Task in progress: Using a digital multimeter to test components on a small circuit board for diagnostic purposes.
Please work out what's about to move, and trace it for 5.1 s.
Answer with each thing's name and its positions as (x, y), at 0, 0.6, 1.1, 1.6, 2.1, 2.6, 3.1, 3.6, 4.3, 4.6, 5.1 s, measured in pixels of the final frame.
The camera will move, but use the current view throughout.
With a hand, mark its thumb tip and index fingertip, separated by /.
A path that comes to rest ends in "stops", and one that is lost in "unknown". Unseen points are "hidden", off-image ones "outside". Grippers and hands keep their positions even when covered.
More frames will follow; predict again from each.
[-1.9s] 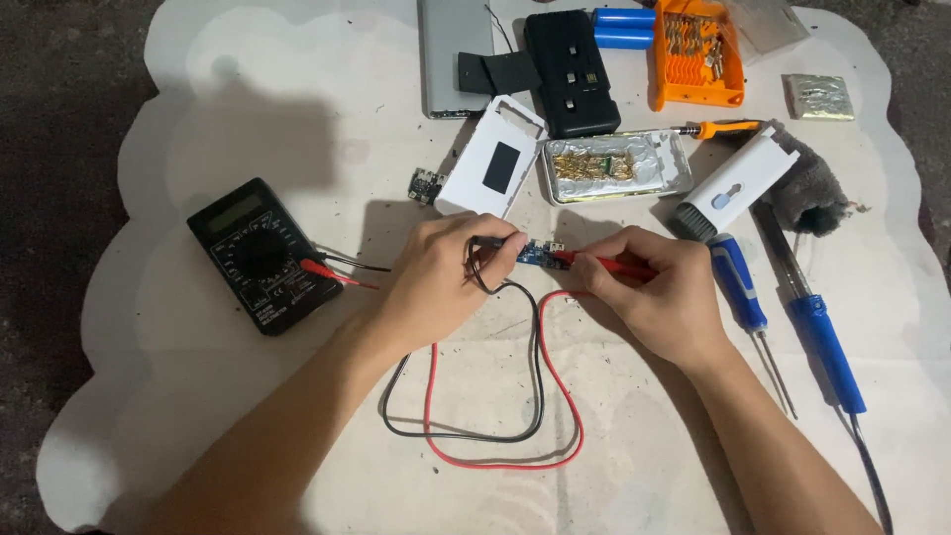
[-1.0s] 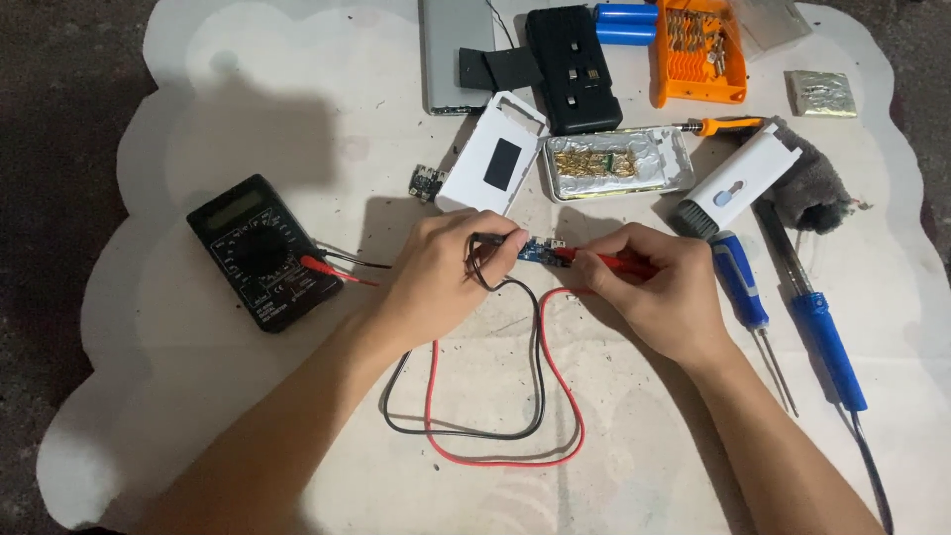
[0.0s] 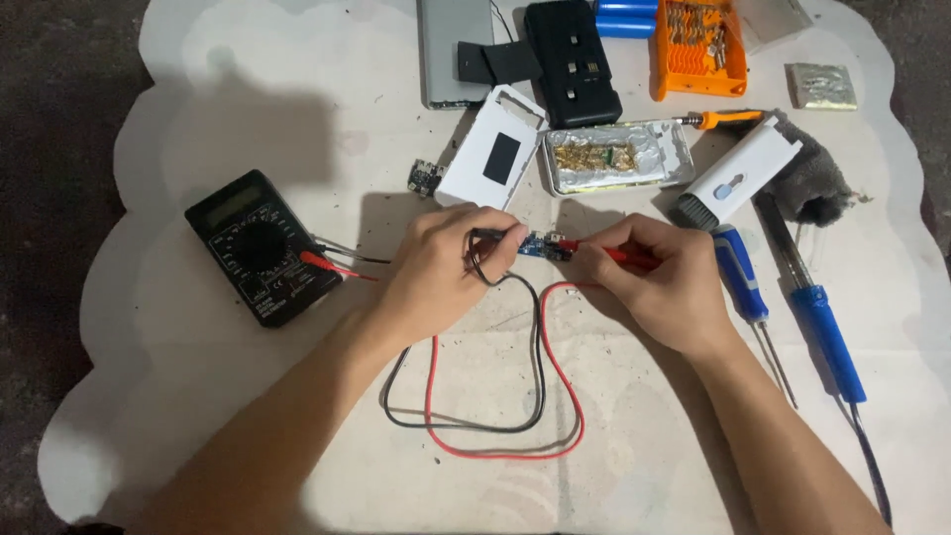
black multimeter probe: (492, 235) (479, 225) (488, 227) (494, 232) (494, 233) (486, 227) (478, 226) stops
red multimeter probe: (614, 254) (633, 246) (632, 251) stops
right hand: (580, 249)/(580, 249) (600, 246)/(596, 240) (596, 254)/(597, 250) stops

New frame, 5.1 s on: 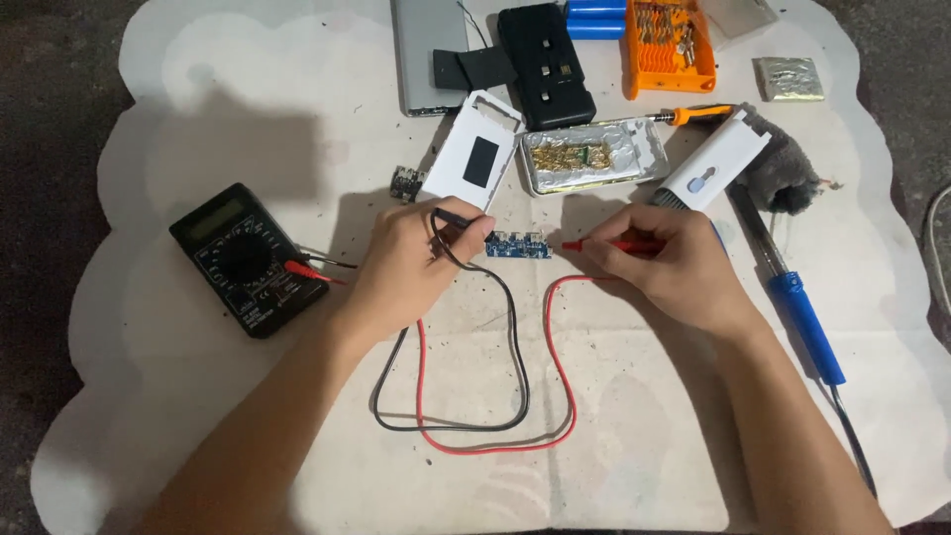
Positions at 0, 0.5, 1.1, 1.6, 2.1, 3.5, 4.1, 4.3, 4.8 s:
red multimeter probe: (618, 245) (618, 245) (615, 246) (615, 246) (615, 247) (614, 247) (614, 248) (608, 244) (598, 224)

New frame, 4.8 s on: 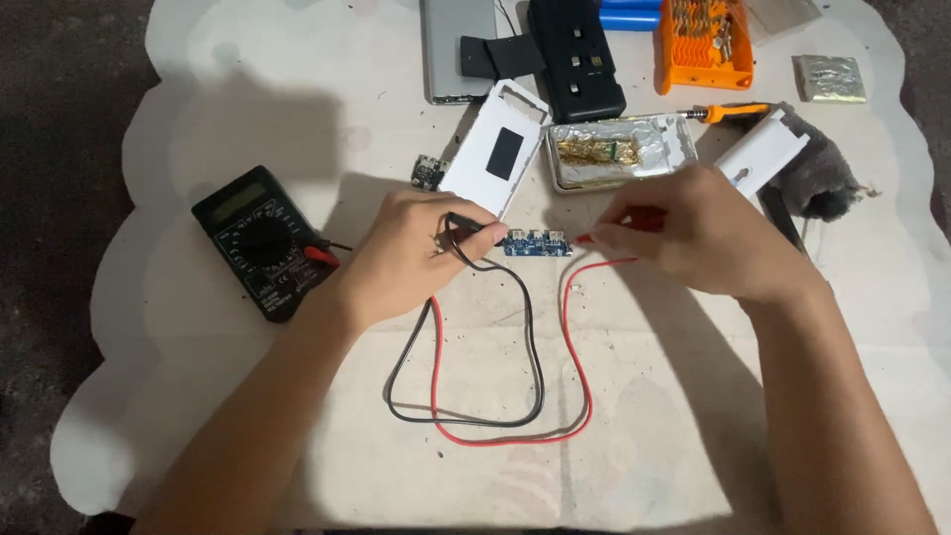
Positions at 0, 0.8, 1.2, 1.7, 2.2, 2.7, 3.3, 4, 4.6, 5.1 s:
black multimeter probe: (470, 224) (466, 220) (468, 219) (485, 229) stops
red multimeter probe: (624, 224) (645, 233) (618, 243) (620, 244) (619, 243) (618, 243) (619, 242) (628, 241) (633, 242) (629, 253)
left hand: (501, 230)/(501, 231) (500, 227)/(499, 236) (502, 225)/(502, 233) (520, 235)/(519, 235) stops
right hand: (602, 235)/(605, 253) (617, 240)/(613, 246) (589, 250)/(585, 255) (586, 250)/(582, 254) (586, 252)/(580, 253) (588, 252)/(579, 252) (586, 251)/(580, 254) (596, 251)/(591, 252) (602, 252)/(598, 252) (595, 270)/(589, 261)

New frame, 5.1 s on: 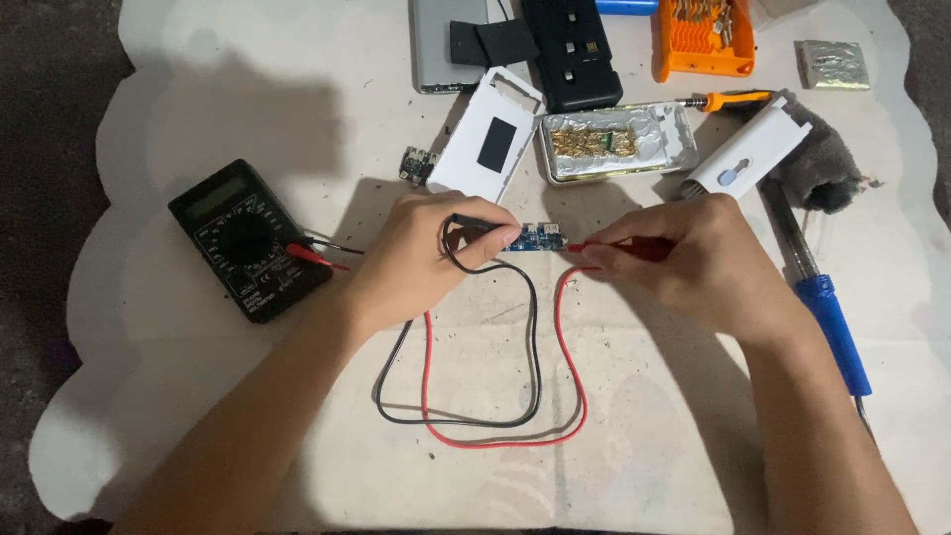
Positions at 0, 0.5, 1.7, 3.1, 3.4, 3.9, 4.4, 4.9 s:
red multimeter probe: (624, 247) (621, 248) (595, 246) stops
left hand: (513, 231)/(516, 231) (511, 228)/(512, 233) (500, 221)/(492, 237) (502, 222)/(500, 225) (502, 224)/(503, 225) (502, 224)/(501, 226) (502, 216)/(503, 220) (502, 215)/(503, 220)
right hand: (589, 264)/(583, 255) (583, 266)/(584, 260) (558, 252)/(555, 261) (565, 254)/(563, 256) (562, 254)/(562, 256) (562, 245)/(558, 245) (565, 249)/(562, 247) (558, 249)/(556, 249)

